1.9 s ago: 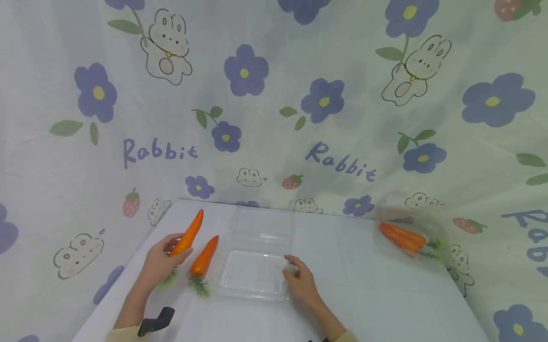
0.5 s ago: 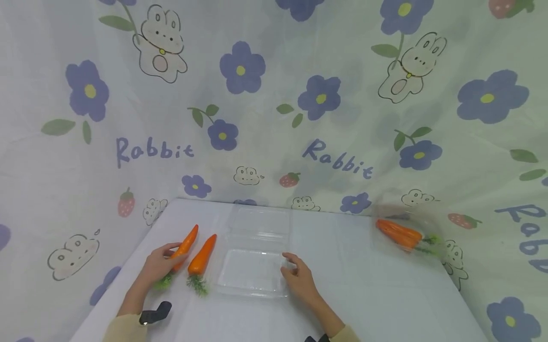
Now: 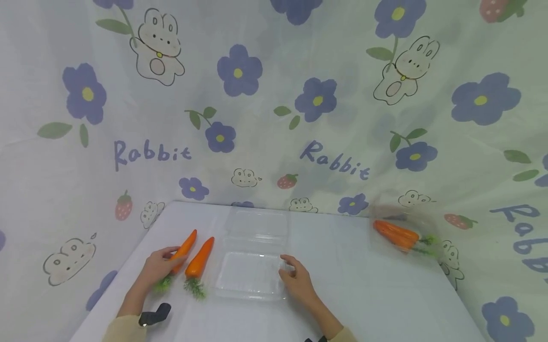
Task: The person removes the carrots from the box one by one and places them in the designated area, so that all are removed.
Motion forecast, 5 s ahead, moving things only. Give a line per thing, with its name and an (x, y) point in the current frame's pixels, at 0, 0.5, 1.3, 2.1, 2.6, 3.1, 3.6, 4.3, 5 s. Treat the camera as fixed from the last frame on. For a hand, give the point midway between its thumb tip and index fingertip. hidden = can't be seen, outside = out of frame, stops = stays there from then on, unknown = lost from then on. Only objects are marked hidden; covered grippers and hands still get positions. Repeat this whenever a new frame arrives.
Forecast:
left hand: (171, 255) (171, 255) (169, 254) (165, 253) (165, 253) (187, 248) (244, 236) (319, 235) (360, 242)
right hand: (271, 265) (270, 265) (270, 265) (268, 265) (272, 267) (293, 263) (327, 254) (383, 232) (433, 237)

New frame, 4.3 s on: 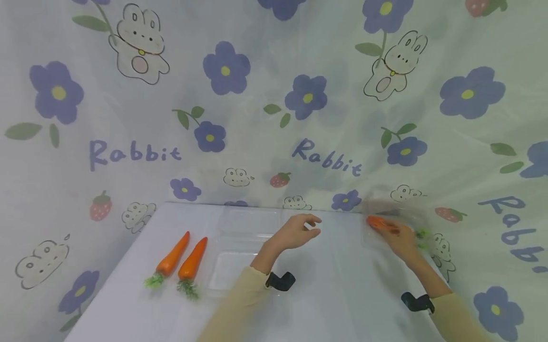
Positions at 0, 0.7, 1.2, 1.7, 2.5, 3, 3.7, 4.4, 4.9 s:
clear plastic clamshell box with carrots: (396, 231) (396, 231) (399, 233) (392, 233) (366, 244) (353, 252) (341, 254) (332, 256) (328, 259)
left hand: (313, 229) (354, 237) (368, 232) (362, 237) (331, 250) (316, 261) (305, 263) (294, 265) (288, 268)
right hand: (376, 226) (425, 231) (428, 233) unknown

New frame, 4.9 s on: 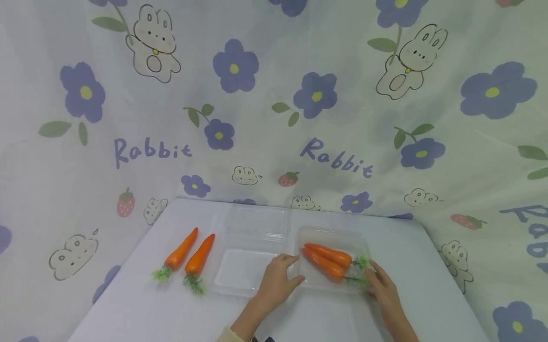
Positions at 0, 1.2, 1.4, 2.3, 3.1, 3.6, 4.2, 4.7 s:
left hand: (292, 268) (287, 283) (288, 283) (288, 280) (296, 279) stops
right hand: (363, 266) (362, 271) (364, 270) (355, 287) (356, 288) (355, 289) (352, 290) (358, 287)

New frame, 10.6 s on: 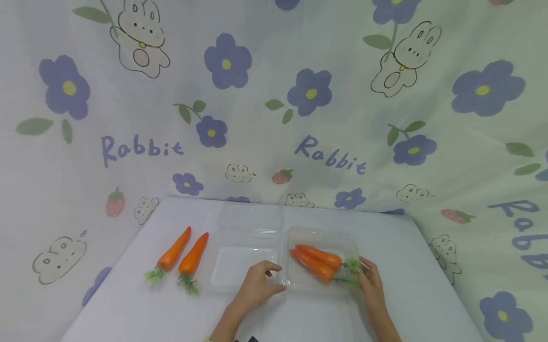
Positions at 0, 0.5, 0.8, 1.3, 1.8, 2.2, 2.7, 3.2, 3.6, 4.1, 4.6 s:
left hand: (275, 279) (275, 277) (275, 277) (276, 281) (276, 280) (276, 278) (276, 276) (281, 277) (282, 277) (265, 269) (267, 272)

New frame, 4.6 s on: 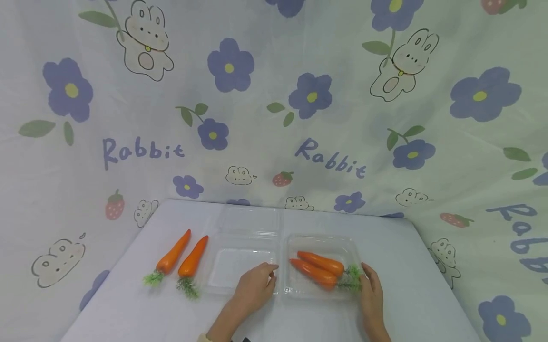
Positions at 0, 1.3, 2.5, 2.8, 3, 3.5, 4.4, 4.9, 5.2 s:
left hand: (267, 275) (278, 247) (280, 215) (280, 213) (280, 213) (278, 216) (279, 223) stops
right hand: (356, 270) (360, 252) (349, 219) (345, 222) (345, 223) (345, 226) (341, 233) stops

